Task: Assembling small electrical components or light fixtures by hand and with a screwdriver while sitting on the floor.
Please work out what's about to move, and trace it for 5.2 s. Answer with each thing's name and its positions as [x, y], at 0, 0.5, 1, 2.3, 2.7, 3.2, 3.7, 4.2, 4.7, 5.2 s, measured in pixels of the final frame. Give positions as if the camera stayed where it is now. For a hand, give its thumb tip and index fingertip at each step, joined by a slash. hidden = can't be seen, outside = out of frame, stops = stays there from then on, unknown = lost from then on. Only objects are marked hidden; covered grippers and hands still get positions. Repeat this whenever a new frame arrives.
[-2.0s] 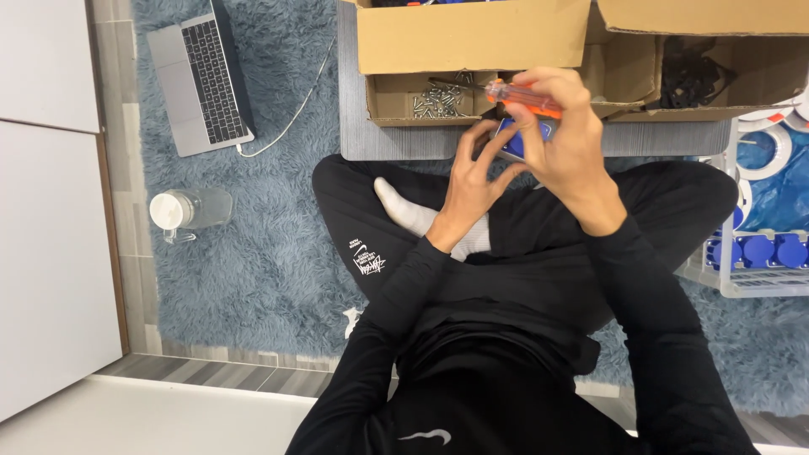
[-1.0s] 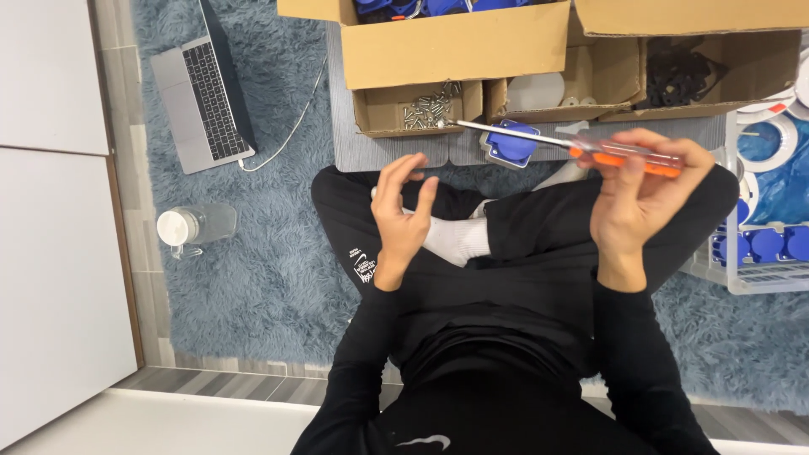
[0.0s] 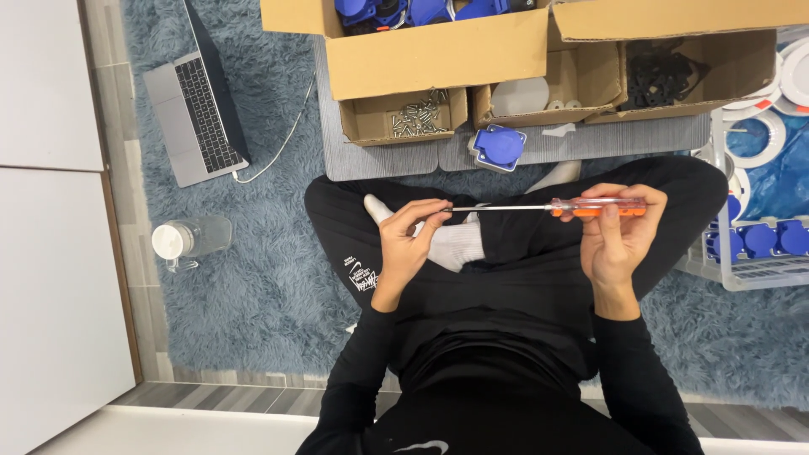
orange-handled screwdriver: [560, 207] [561, 208] [561, 208] [573, 202] [606, 170] [632, 115] [589, 106] [599, 88] [582, 109] [586, 92]
small metal screw: [447, 210] [441, 212] [446, 213] [484, 240] [519, 195] [527, 145] hidden hidden hidden hidden
left hand: [447, 217]/[446, 205] [441, 219]/[439, 211] [437, 218]/[435, 209] [495, 216]/[497, 198] [486, 178]/[511, 150] [503, 167]/[505, 136] stops
right hand: [610, 205]/[629, 195] [611, 204]/[629, 194] [610, 205]/[629, 196] [603, 195]/[646, 154] [633, 169]/[696, 130] [660, 112]/[757, 64] [585, 115]/[643, 42] [564, 53]/[625, 16] [600, 116]/[612, 39] [563, 58]/[611, 24]

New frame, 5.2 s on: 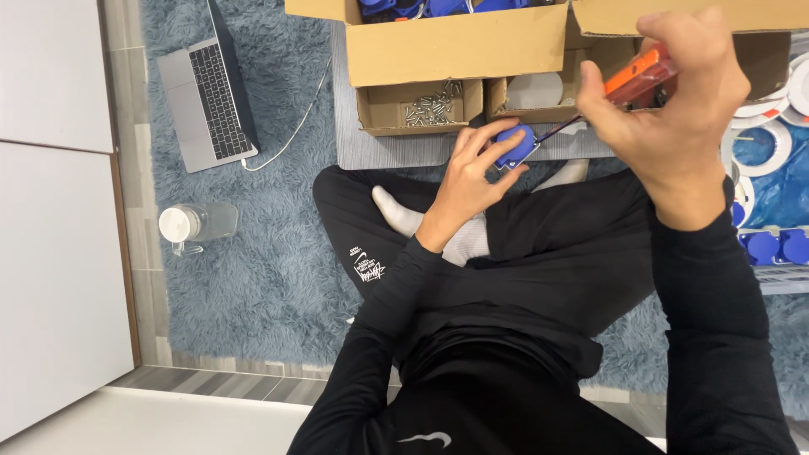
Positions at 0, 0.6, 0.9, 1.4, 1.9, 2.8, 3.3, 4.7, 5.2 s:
orange-handled screwdriver: [614, 90] [597, 95] [610, 90] [602, 95] [605, 93] [595, 102] [601, 103] [589, 101] [599, 105]
right hand: [591, 55]/[646, 21] [589, 111]/[627, 23] [569, 67]/[651, 16] [618, 111]/[638, 20] [564, 89]/[632, 24] [594, 120]/[621, 42] [559, 71]/[638, 37] [588, 115]/[601, 34] [571, 98]/[615, 43]

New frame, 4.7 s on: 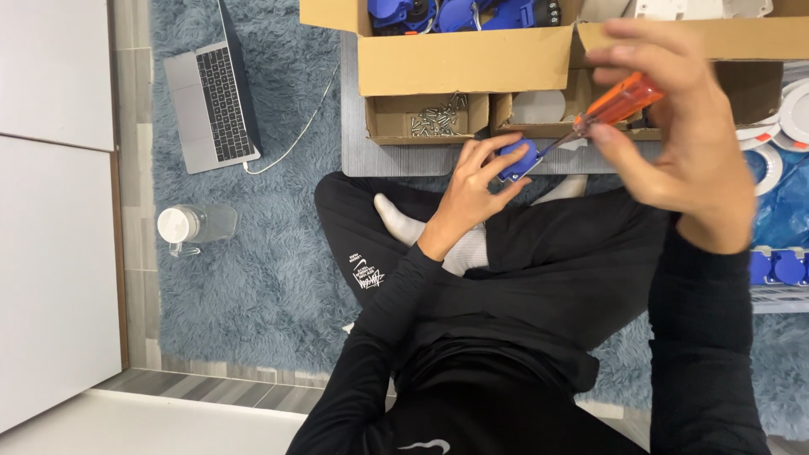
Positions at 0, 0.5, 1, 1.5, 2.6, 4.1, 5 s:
right hand: [594, 129]/[611, 51] [578, 111]/[623, 60] [600, 142]/[626, 53] [574, 110]/[628, 66] [569, 109]/[621, 62] [609, 129]/[629, 42] [600, 132]/[617, 46]

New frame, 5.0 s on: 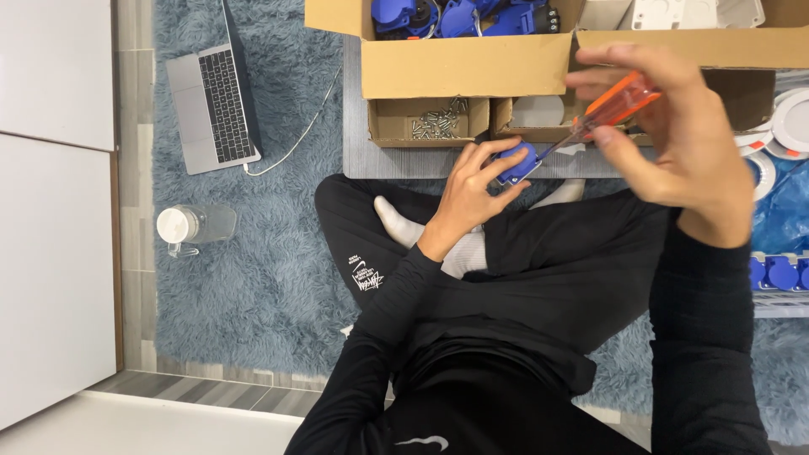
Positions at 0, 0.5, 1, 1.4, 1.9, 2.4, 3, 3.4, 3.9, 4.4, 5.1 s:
orange-handled screwdriver: [595, 119] [601, 113] [593, 121] [603, 115] [593, 124] [601, 123] [594, 123] [597, 127] [589, 135] [596, 131] [593, 128]
right hand: [595, 137]/[613, 53] [568, 104]/[622, 49] [603, 134]/[617, 50] [573, 97]/[625, 45] [607, 136]/[627, 52] [564, 111]/[631, 59] [584, 131]/[621, 63] [560, 105]/[636, 64] [601, 154]/[608, 87] [557, 111]/[628, 72] [576, 132]/[616, 75]

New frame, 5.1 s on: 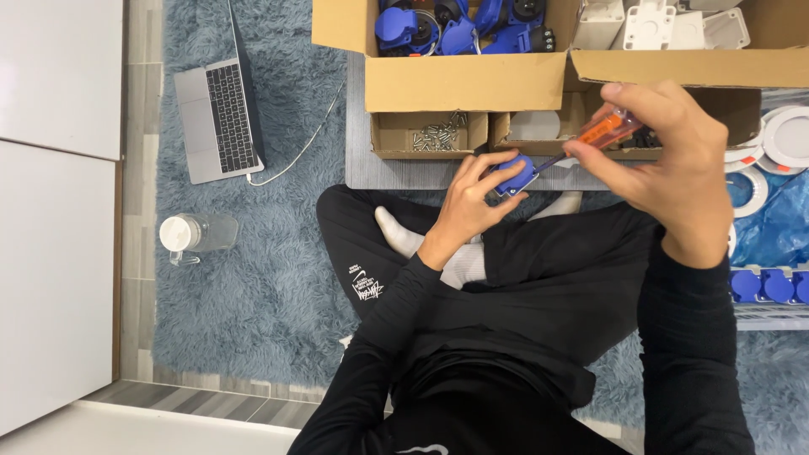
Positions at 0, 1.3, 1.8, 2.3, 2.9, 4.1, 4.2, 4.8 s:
orange-handled screwdriver: [589, 139] [597, 142] [589, 147] [596, 151] [514, 272] [492, 337] stops
white socket box with blue cap: [513, 174] [513, 175] [513, 175] [513, 175] [513, 177] [525, 242] [526, 243] [508, 241]
left hand: [521, 196]/[524, 164] [521, 197]/[523, 164] [520, 197]/[524, 166] [521, 196]/[523, 165] [524, 193]/[525, 166] [509, 259]/[530, 225] [507, 260]/[533, 231] [506, 262]/[501, 211]
right hand: [574, 143]/[610, 89] [558, 113]/[630, 86] [595, 168]/[607, 90] [558, 120]/[625, 90] [510, 287]/[494, 258] [571, 222]/[524, 205] [557, 226]/[526, 208] [522, 249]/[524, 201]

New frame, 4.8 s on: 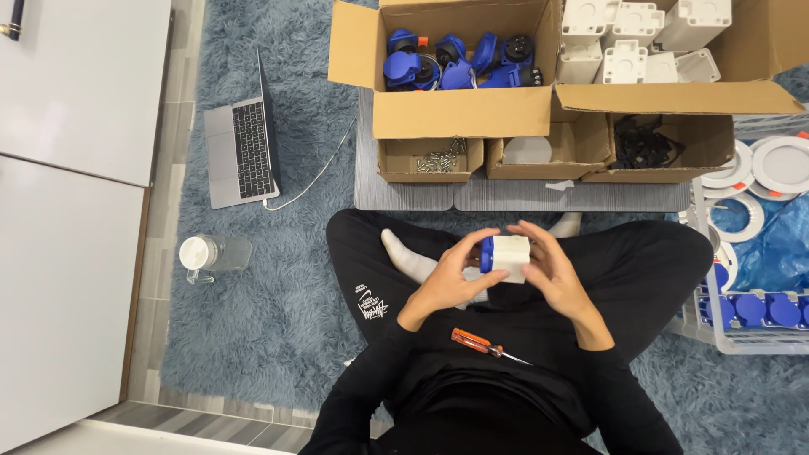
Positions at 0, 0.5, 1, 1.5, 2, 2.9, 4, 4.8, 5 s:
left hand: [504, 277]/[498, 229] [501, 277]/[492, 230] [507, 292]/[497, 233] [504, 289]/[503, 249] [496, 273]/[495, 242] [501, 281]/[493, 240] [498, 279]/[489, 234] [502, 289]/[494, 243] [502, 294]/[496, 242]
right hand: [519, 266]/[520, 222] [505, 283]/[506, 242] [509, 269]/[511, 234] [524, 250]/[510, 230] [502, 286]/[503, 251] [504, 285]/[507, 240] [506, 280]/[513, 227] [529, 259]/[514, 230] [514, 275]/[509, 240]

